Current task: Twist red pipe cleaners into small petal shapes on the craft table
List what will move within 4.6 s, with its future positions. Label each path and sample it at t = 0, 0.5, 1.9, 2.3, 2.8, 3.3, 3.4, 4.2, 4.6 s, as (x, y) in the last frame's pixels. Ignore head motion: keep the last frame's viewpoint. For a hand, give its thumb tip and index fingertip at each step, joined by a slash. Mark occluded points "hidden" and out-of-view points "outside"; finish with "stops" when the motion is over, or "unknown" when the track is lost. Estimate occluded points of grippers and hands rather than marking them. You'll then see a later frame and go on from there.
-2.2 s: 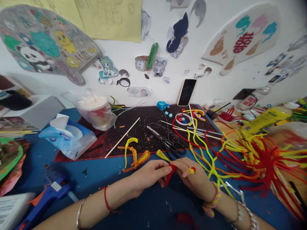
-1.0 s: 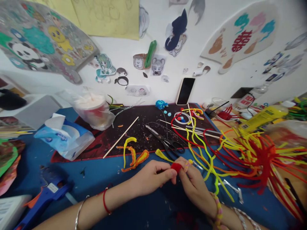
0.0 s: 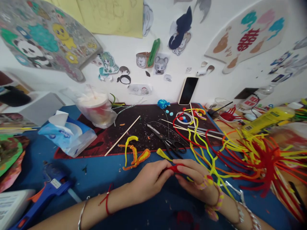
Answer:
small red pipe cleaner petal: (174, 169) (172, 167) (174, 168) (172, 168) (173, 168) (171, 164) (170, 164) (170, 167) (170, 161)
left hand: (173, 172)/(172, 178) (170, 171)/(168, 174) (167, 168)/(166, 170) (165, 168)/(165, 172) (165, 168)/(165, 173) (167, 166)/(169, 166) (167, 166)/(168, 166) (168, 169)/(170, 169) (166, 161)/(167, 163)
right hand: (180, 173)/(176, 168) (177, 170)/(177, 166) (172, 168)/(172, 167) (172, 169)/(171, 170) (172, 169)/(171, 170) (172, 166)/(171, 164) (173, 164)/(170, 162) (173, 168)/(173, 170) (174, 160)/(171, 156)

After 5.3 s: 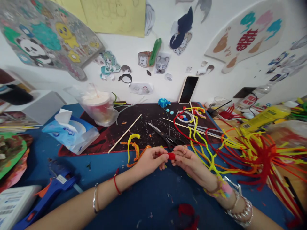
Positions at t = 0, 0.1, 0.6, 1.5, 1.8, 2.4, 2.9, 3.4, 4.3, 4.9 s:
small red pipe cleaner petal: (171, 156) (172, 157) (175, 160) (171, 159) (170, 160) (175, 164) (185, 208) hidden hidden hidden
long red pipe cleaner: (218, 154) (218, 154) (218, 154) (218, 154) (218, 154) (218, 154) hidden hidden (214, 132) (162, 166)
left hand: (170, 155)/(168, 159) (170, 156)/(169, 159) (172, 160)/(172, 163) (170, 161)/(172, 163) (170, 163)/(171, 167) (174, 164)/(176, 168) (187, 213)/(189, 207) unknown
right hand: (177, 158)/(175, 150) (177, 158)/(176, 150) (180, 160)/(179, 151) (175, 161)/(184, 163) (176, 162)/(181, 168) (183, 158)/(188, 160) (198, 142)/(202, 143) unknown

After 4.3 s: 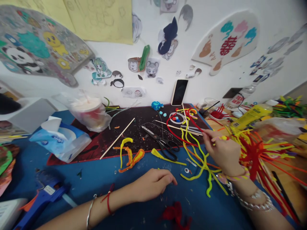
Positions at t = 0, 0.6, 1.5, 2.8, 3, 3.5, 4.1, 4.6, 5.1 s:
long red pipe cleaner: (202, 132) (153, 169) (170, 163) (160, 170) (155, 190) (156, 191) (157, 185) (158, 186) (158, 190)
left hand: (172, 175)/(178, 185) (150, 141)/(154, 148) (171, 165)/(174, 175) (171, 168)/(173, 177) (170, 166)/(173, 177) (169, 165)/(172, 176) (168, 163)/(173, 175) (168, 167)/(176, 171) (166, 162)/(173, 165)
right hand: (204, 138)/(205, 134) (175, 178)/(170, 173) (167, 211)/(161, 201) (176, 164)/(172, 161) (177, 163)/(174, 162) (177, 164)/(174, 164) (178, 161)/(176, 161) (177, 163)/(173, 163) (177, 163)/(173, 161)

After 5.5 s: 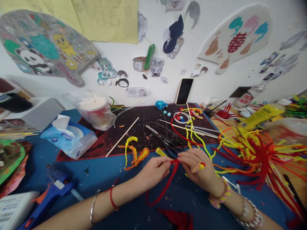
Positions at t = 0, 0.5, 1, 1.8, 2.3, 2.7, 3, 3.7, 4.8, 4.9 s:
long red pipe cleaner: (164, 190) (165, 193) (165, 195) (178, 147) (179, 148) (179, 149) (178, 149) (179, 149) (170, 180) (167, 181)
left hand: (171, 163)/(179, 165) (172, 162)/(178, 165) (173, 164)/(178, 165) (166, 151)/(164, 156) (170, 158)/(165, 162) (167, 160)/(163, 165) (167, 161)/(164, 160) (166, 161)/(167, 161) (180, 176)/(184, 189) (179, 174)/(182, 189)
right hand: (183, 162)/(178, 160) (184, 160)/(179, 159) (184, 160)/(179, 159) (197, 143)/(194, 141) (197, 142)/(195, 140) (197, 142)/(195, 141) (197, 142)/(194, 141) (197, 143)/(194, 141) (189, 156)/(183, 156) (186, 158)/(180, 158)

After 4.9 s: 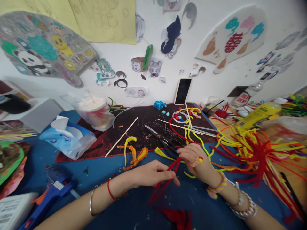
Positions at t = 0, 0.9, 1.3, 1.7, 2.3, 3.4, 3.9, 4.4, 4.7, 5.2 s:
long red pipe cleaner: (166, 180) (165, 155) (150, 132) (148, 128) (153, 137) (152, 138) (156, 143) (163, 152) (170, 142) (162, 154)
black-handled scissors: (164, 141) (179, 142) (190, 145) (178, 163) (184, 157) (189, 150) (174, 135) (170, 133) stops
short red pipe cleaner piece: hidden hidden hidden hidden hidden hidden hidden hidden (153, 142) (162, 140)
left hand: (177, 173)/(180, 187) (169, 155)/(171, 156) (152, 134)/(155, 131) (146, 129)/(150, 128) (154, 138)/(156, 137) (153, 138)/(155, 139) (159, 142)/(160, 146) (165, 150)/(164, 162) (162, 149)/(158, 142) (155, 139)/(157, 141)
right hand: (185, 157)/(179, 158) (185, 147)/(184, 147) (198, 169)/(183, 163) (207, 190)/(180, 196) (210, 182)/(180, 185) (199, 167)/(190, 177) (181, 151)/(181, 145) (177, 161)/(172, 159) (185, 154)/(180, 152) (176, 168)/(168, 159)

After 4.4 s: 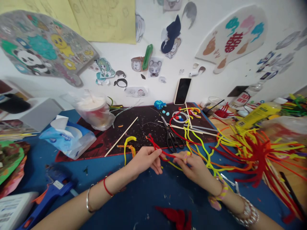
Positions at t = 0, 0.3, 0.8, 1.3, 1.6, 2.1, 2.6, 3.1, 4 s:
long red pipe cleaner: (162, 152) (170, 141) (161, 154) (162, 152) (161, 153) (158, 161) (168, 163) (164, 177) (168, 179)
short red pipe cleaner piece: hidden (153, 141) (162, 140) stops
left hand: (164, 150)/(164, 161) (161, 148)/(157, 142) (155, 139)/(157, 141) (154, 141)/(158, 137) (155, 140)/(158, 141) (155, 142)/(154, 148) (163, 151)/(164, 150) (169, 159)/(168, 159) (171, 162)/(170, 163)
right hand: (177, 161)/(171, 158) (184, 154)/(179, 151) (175, 167)/(168, 158) (175, 167)/(168, 161) (174, 168)/(167, 162) (174, 167)/(167, 161) (180, 154)/(174, 150) (175, 162)/(176, 152) (177, 168)/(170, 165)

